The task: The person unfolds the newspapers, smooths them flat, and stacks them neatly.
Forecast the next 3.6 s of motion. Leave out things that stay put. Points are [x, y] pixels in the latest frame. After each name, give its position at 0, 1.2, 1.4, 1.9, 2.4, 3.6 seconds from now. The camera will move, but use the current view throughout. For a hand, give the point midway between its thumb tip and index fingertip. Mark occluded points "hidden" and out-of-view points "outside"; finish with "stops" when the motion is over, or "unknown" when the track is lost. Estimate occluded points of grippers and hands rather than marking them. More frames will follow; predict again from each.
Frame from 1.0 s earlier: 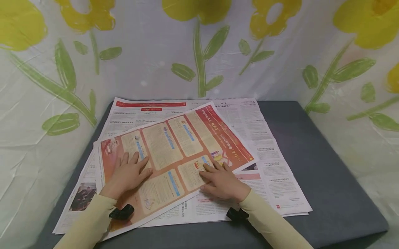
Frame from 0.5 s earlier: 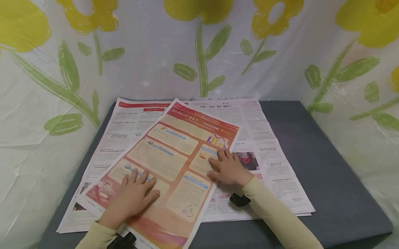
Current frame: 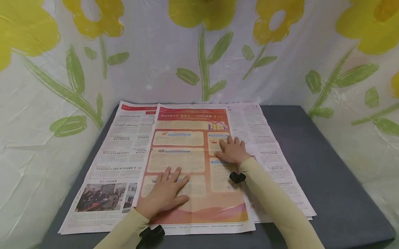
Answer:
newspaper sheet with a red-orange cover page: [190, 163] [193, 160] [193, 159] [195, 157] [196, 157] [197, 154]
left hand: [185, 186] [151, 160] [151, 160] [151, 160] [147, 155] unknown
right hand: [214, 146] [208, 144] [183, 161] [157, 188] [160, 180] [200, 145]

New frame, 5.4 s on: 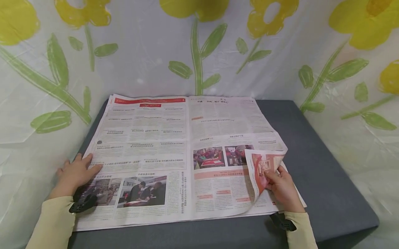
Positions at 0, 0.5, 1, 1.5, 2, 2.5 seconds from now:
left hand: [93, 158] [95, 159] [98, 164] [98, 165] [114, 148] [153, 148]
right hand: [261, 164] [273, 162] unknown

